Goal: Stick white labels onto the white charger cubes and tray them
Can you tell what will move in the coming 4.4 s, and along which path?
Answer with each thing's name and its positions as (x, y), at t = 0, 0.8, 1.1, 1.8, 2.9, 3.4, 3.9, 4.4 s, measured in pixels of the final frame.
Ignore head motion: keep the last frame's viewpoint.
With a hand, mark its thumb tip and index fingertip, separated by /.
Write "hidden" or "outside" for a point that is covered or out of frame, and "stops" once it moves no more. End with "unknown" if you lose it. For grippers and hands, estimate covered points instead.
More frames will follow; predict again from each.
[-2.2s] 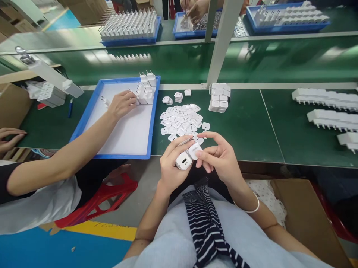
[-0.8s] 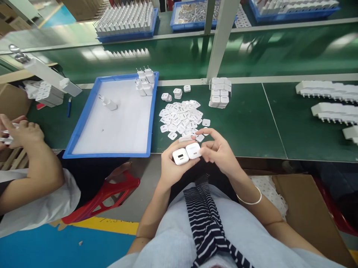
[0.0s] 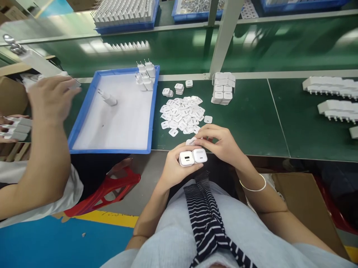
white square label: (191, 141) (191, 157) (190, 157) (190, 157) (193, 160) (189, 160) (184, 160) (180, 162)
left hand: (204, 165)/(201, 150) (201, 156)/(201, 146) (202, 157)/(201, 146) (200, 155)/(201, 145) (200, 155)/(204, 146) (201, 155)/(203, 145) (205, 162)/(201, 147) (200, 162)/(198, 148)
right hand: (195, 141)/(193, 143) (191, 156)/(190, 152) (191, 157)/(190, 154) (190, 157)/(192, 152) (190, 159)/(206, 149) (195, 156)/(205, 151) (208, 153)/(210, 149) (199, 147)/(186, 147)

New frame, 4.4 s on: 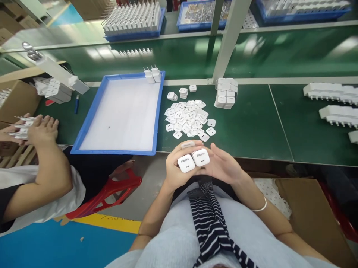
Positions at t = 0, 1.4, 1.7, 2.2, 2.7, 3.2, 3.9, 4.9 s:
pair of white charger cubes: (194, 160) (144, 138) stops
pair of white charger cubes: (354, 137) (354, 137) (354, 137) (354, 137) (354, 137) (340, 129) (190, 147) (176, 149)
left hand: (205, 163)/(204, 150) (140, 157)/(127, 146) (153, 159)/(147, 148) (182, 145)/(185, 140) (192, 141)/(192, 137) (216, 140)/(213, 136) (203, 152)/(193, 135) (188, 150)/(183, 138)
right hand: (204, 149)/(191, 149) (149, 147)/(146, 122) (197, 113)/(198, 109) (200, 116)/(202, 113) (296, 109)/(316, 100) (318, 126)/(343, 123) (190, 159)/(204, 142) (206, 124)/(208, 120)

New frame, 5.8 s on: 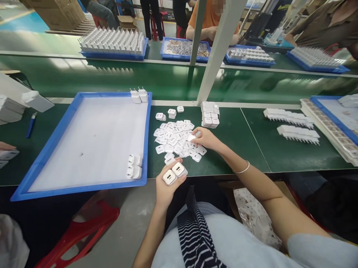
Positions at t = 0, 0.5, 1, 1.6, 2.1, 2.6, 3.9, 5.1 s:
pair of white charger cubes: (175, 173) (186, 172) (198, 174) (217, 179) (222, 186) (221, 190) (207, 187) (205, 189)
white square label: (191, 137) (198, 145) (220, 149) (225, 173) (225, 178) (222, 182) (210, 181) hidden
white square label: hidden hidden hidden hidden hidden hidden (224, 177) (205, 188)
left hand: (185, 176)/(180, 162) (198, 175)/(191, 159) (211, 177)/(202, 159) (219, 178)/(220, 161) (221, 181)/(226, 166) (220, 186)/(225, 170) (216, 189)/(214, 170) (211, 183)/(216, 173)
right hand: (192, 142)/(193, 136) (194, 150)/(197, 150) (216, 152)/(214, 155) (225, 176)/(221, 166) (224, 180)/(217, 169) (224, 183)/(224, 170) (226, 178)/(220, 177) (206, 186)/(202, 185)

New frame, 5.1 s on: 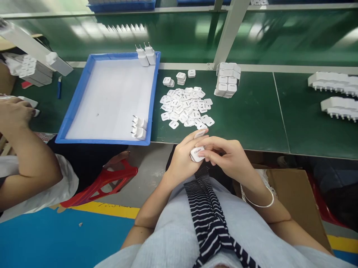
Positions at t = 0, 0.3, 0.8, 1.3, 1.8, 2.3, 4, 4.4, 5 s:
pair of white charger cubes: (197, 154) (199, 154) (201, 155) (202, 153) (203, 155) (198, 158) (137, 112) (140, 107) (140, 107)
pair of white charger cubes: (332, 105) (332, 105) (332, 105) (332, 105) (332, 105) (332, 105) (332, 105) (343, 97) (319, 102)
white square label: (198, 153) (199, 153) (200, 155) (198, 156) (196, 156) (191, 162) hidden hidden hidden
left hand: (207, 151)/(213, 142) (206, 152)/(213, 143) (208, 153)/(216, 142) (210, 155)/(215, 143) (217, 163)/(219, 143) (215, 165)/(214, 142) (107, 95)/(136, 107) unknown
right hand: (200, 152)/(195, 150) (199, 154)/(202, 148) (200, 154)/(215, 147) (201, 157)/(215, 147) (219, 139)/(223, 140) (210, 147)/(194, 150) (165, 112)/(150, 90) (318, 96)/outside (300, 103)/(323, 99)

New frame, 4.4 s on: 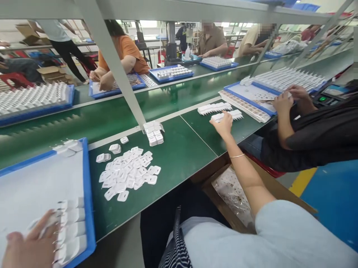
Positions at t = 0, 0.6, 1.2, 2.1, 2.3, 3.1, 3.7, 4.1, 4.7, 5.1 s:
pair of white charger cubes: (218, 118) (214, 123) (152, 197) (161, 221) (157, 223) (162, 228) (162, 231) (164, 233) (159, 242) (164, 236)
white square label: hidden hidden hidden (154, 199) (165, 191) (168, 219) (166, 221) (168, 224) (166, 231) (170, 227)
white square label: hidden hidden hidden hidden (151, 207) (154, 211) (153, 214) (156, 216) (151, 224) (157, 215)
right hand: (210, 122)/(220, 112) (208, 127)/(215, 120) (156, 210)/(158, 182) (153, 196)/(156, 196) (165, 192)/(163, 190) (166, 218)/(160, 220) (167, 221)/(165, 210) (167, 223)/(170, 210) (160, 223)/(166, 212) (161, 212)/(164, 204)

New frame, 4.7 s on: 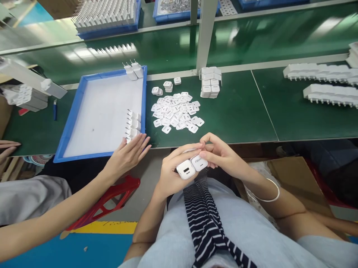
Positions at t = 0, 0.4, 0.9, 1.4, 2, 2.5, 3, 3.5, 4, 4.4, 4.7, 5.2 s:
pair of white charger cubes: (192, 166) (194, 165) (189, 158) (189, 155) (190, 156) (190, 157) (192, 160) (192, 162) (175, 157) (113, 142) (121, 141) (131, 139)
white square label: (200, 162) (201, 162) (195, 156) hidden hidden hidden hidden hidden (181, 153) hidden hidden hidden
white square label: (189, 151) (192, 149) (198, 135) (189, 154) (189, 155) (189, 156) (191, 160) (188, 163) (168, 161) hidden hidden hidden
left hand: (202, 169)/(205, 153) (205, 173)/(205, 155) (199, 164)/(198, 148) (202, 159)/(203, 147) (202, 158)/(202, 155) (201, 157)/(202, 152) (202, 161)/(203, 150) (202, 164)/(202, 151) (186, 162)/(183, 145) (126, 146)/(130, 147) unknown
right hand: (199, 154)/(203, 151) (199, 147)/(201, 145) (201, 136)/(203, 140) (194, 154)/(188, 153) (193, 154)/(188, 154) (190, 156)/(188, 154) (191, 158)/(198, 149) (189, 159)/(198, 148) (202, 140)/(207, 140) (205, 142)/(210, 145) (212, 140)/(214, 144) (302, 86)/(318, 81)

